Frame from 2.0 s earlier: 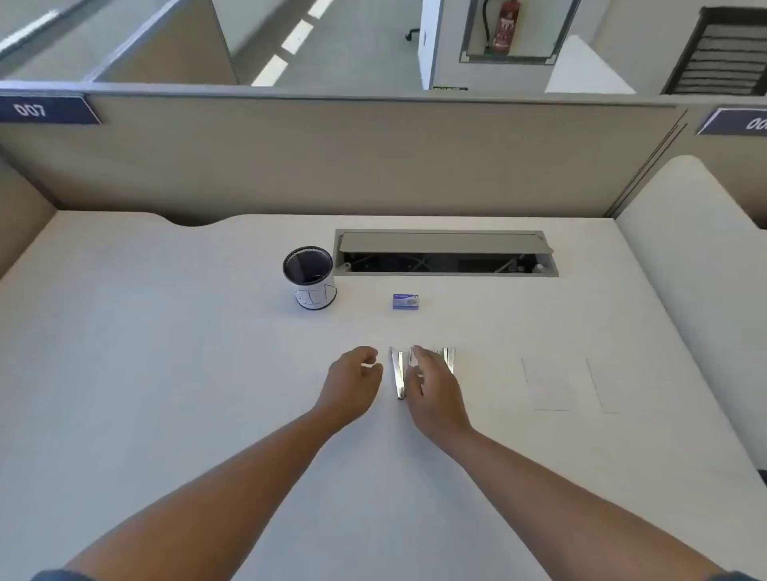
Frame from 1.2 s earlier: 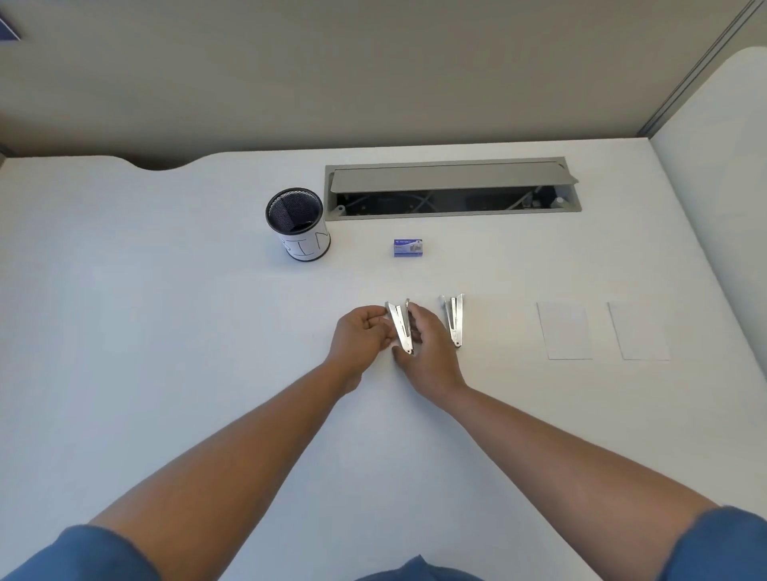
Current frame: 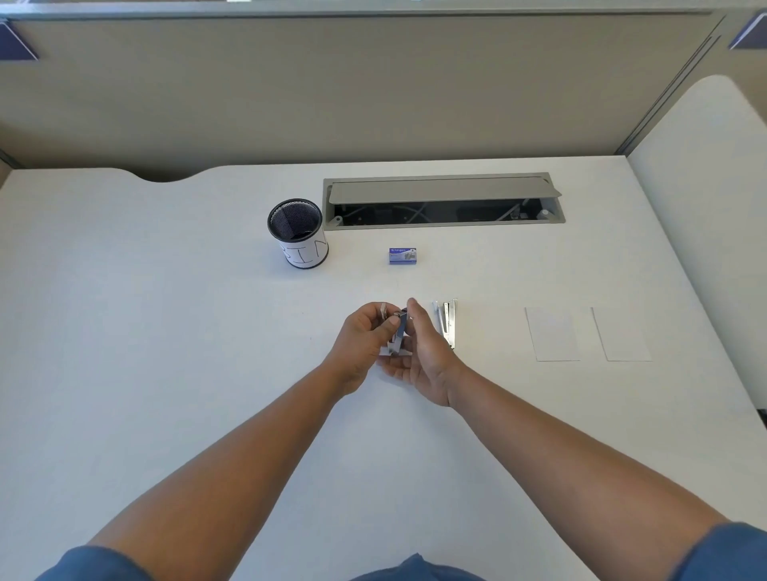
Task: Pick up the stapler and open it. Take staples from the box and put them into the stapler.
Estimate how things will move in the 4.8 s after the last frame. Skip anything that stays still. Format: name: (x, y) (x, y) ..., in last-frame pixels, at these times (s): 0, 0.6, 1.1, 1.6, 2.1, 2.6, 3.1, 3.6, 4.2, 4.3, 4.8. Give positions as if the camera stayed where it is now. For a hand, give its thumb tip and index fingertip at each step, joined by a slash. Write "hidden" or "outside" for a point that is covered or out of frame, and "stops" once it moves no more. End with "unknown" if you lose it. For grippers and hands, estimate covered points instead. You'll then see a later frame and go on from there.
silver metal stapler: (397, 333) (396, 339) (381, 337) (392, 343) (396, 346) stops
left hand: (396, 321)/(401, 319) (398, 322)/(404, 321) (362, 294)/(380, 297) (378, 299)/(385, 299) (395, 317)/(391, 314) (394, 322)/(392, 315) (374, 311)/(389, 290) (380, 309)/(394, 296) stops
right hand: (407, 302)/(378, 326) (399, 317)/(374, 332) (399, 334)/(378, 335) (382, 353)/(385, 341) (396, 346)/(392, 340) (405, 345)/(395, 342) (391, 330)/(392, 291) (390, 329)/(389, 293) (390, 328)/(390, 316) (391, 328)/(390, 317) (395, 333)/(394, 327)

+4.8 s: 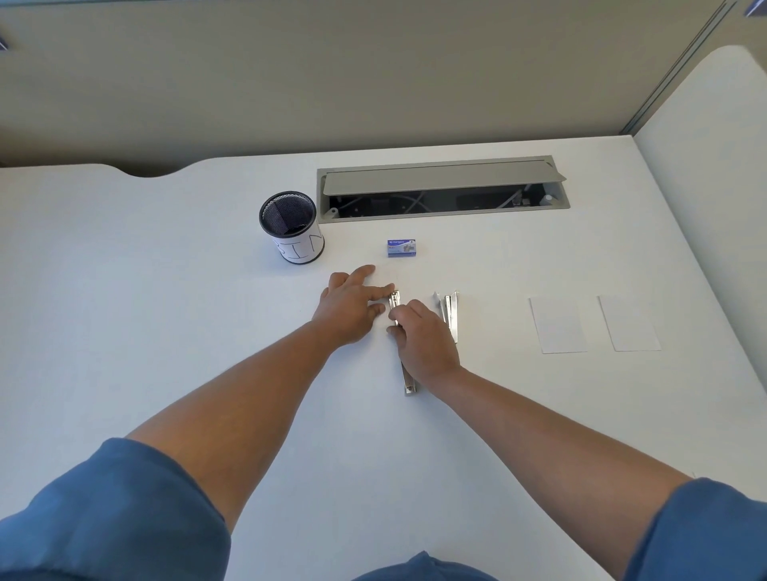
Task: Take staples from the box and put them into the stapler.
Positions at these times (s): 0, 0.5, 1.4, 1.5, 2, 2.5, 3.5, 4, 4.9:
left hand: (382, 303)/(392, 288) (381, 304)/(392, 287) (402, 264)/(387, 227) (407, 262)/(392, 225) (403, 261)/(401, 248) (398, 265)/(393, 248) stops
right hand: (396, 329)/(394, 323) (400, 338)/(395, 327) (425, 260)/(423, 241) (425, 259)/(422, 241) (423, 257)/(413, 243) (414, 252)/(414, 243) (416, 249)/(406, 248) (419, 250)/(413, 251) (419, 266)/(413, 266)

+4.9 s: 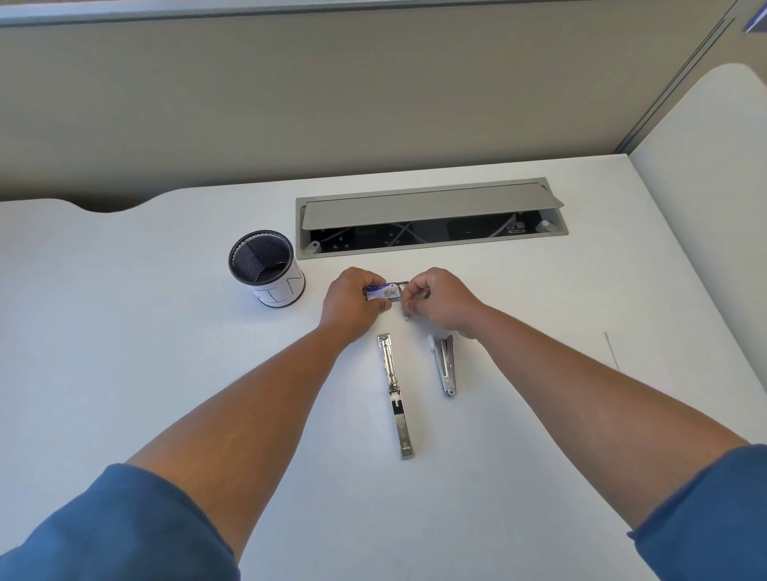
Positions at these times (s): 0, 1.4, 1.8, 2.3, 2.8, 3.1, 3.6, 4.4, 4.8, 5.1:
silver metal stapler: (395, 397) (395, 397) (395, 397) (395, 397) (395, 394) (393, 413) (393, 409) stops
strip of staples: (406, 311) (405, 313) (404, 310) (397, 316) (392, 347) (387, 372) hidden hidden hidden hidden
left hand: (388, 303)/(380, 285) (396, 303)/(388, 283) (395, 307)/(374, 268) (368, 311)/(372, 302) (378, 341)/(379, 334) (380, 354)/(387, 348) (374, 368)/(382, 362) (376, 375)/(385, 366) (376, 376)/(378, 363) (373, 368)/(375, 352)
right hand: (410, 306)/(404, 306) (409, 291)/(408, 287) (404, 310)/(413, 305) (401, 324)/(408, 325) (389, 355)/(398, 355) (379, 383)/(388, 377) (391, 400)/(388, 396) stops

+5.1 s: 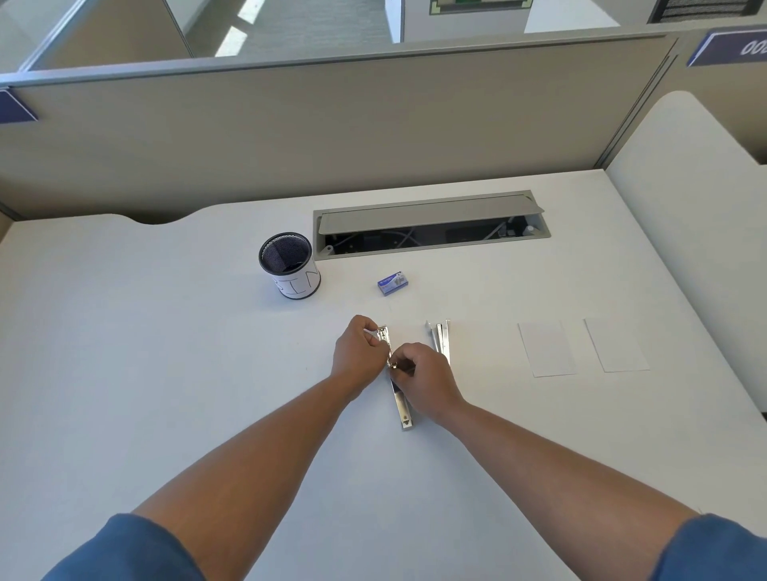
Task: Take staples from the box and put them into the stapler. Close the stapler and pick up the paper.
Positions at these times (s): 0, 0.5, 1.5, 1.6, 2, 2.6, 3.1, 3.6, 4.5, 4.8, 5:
silver metal stapler: (394, 379) (394, 378) (398, 385) (398, 384) (398, 383) (380, 359) (415, 377) (424, 399) (488, 385) (565, 373) (581, 371)
left hand: (378, 346)/(380, 333) (377, 335)/(376, 330) (394, 343)/(379, 330) (393, 346)/(379, 332) (385, 350)/(384, 342) (380, 346)/(369, 336) (423, 373)/(415, 362) (435, 400)/(434, 395) (478, 380)/(485, 376) (521, 371)/(517, 358) (545, 366)/(520, 328)
right hand: (397, 372)/(393, 369) (387, 367)/(390, 366) (384, 361)/(391, 356) (385, 361)/(390, 355) (382, 367)/(393, 346) (400, 359)/(411, 351) (423, 331)/(401, 346) (421, 358)/(422, 381) (480, 348)/(469, 369) (553, 378)/(548, 378) (578, 383)/(572, 366)

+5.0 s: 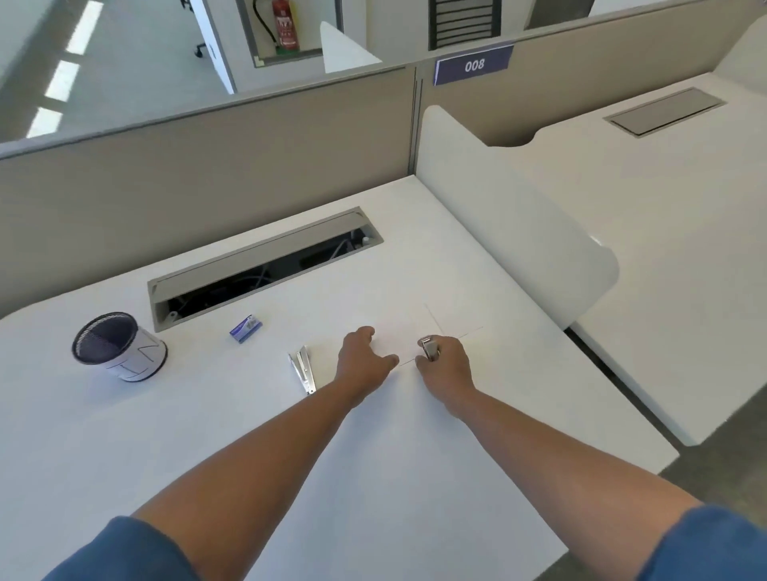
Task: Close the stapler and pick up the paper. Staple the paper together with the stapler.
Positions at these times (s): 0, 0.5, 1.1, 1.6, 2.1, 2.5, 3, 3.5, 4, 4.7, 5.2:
silver metal stapler: (429, 349) (428, 341) (426, 331) (349, 348) (293, 373) (291, 377) (292, 377) (291, 375) (280, 375) stops
small white paper slips: (393, 339) (400, 331) (385, 327) (304, 357) (239, 391) (236, 396) (237, 394) (238, 396) (220, 404) (224, 402) (226, 400)
left hand: (396, 356)/(371, 330) (411, 355)/(391, 319) (392, 338)/(380, 326) (302, 351)/(301, 349) (239, 387)/(239, 380) (235, 390)/(235, 386) (239, 390)/(237, 381) (241, 393)/(235, 385) (224, 397)/(219, 383) (212, 380)/(217, 381) (213, 378)/(218, 379)
right hand: (425, 360)/(416, 348) (425, 349)/(417, 341) (397, 335)/(409, 335) (315, 364)/(334, 344) (250, 388)/(261, 376) (247, 392)/(259, 380) (250, 388)/(261, 379) (252, 386)/(260, 378) (245, 399)/(250, 389) (244, 405)/(244, 391) (240, 404)/(243, 393)

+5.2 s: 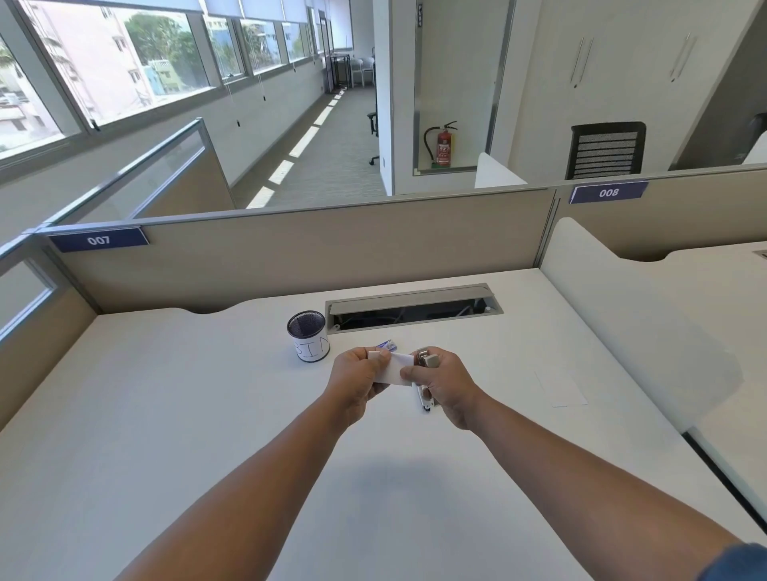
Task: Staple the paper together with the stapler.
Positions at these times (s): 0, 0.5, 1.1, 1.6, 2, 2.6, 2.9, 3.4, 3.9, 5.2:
silver metal stapler: (428, 364) (421, 356) (426, 352) (429, 353) (433, 376) (414, 386) (413, 383) (404, 387) (402, 385) (394, 369)
small white paper slips: (393, 368) (400, 377) (393, 369) (392, 368) (390, 358) (382, 355) (382, 353) (390, 357) (393, 357) (390, 343)
left hand: (385, 355)/(387, 357) (396, 361)/(396, 364) (386, 353)/(386, 354) (376, 348)/(383, 355) (372, 353)/(376, 355) (367, 356)/(367, 351) (365, 355)/(364, 350) (376, 359)/(375, 354) (380, 360)/(377, 353) (386, 337)/(390, 342)
right hand: (401, 373)/(406, 366) (401, 363)/(405, 370) (406, 355)/(410, 366) (406, 357)/(410, 365) (422, 339)/(416, 357) (406, 357)/(401, 361) (407, 356)/(401, 359) (395, 360)/(388, 360) (393, 357)/(388, 356) (385, 341)/(382, 341)

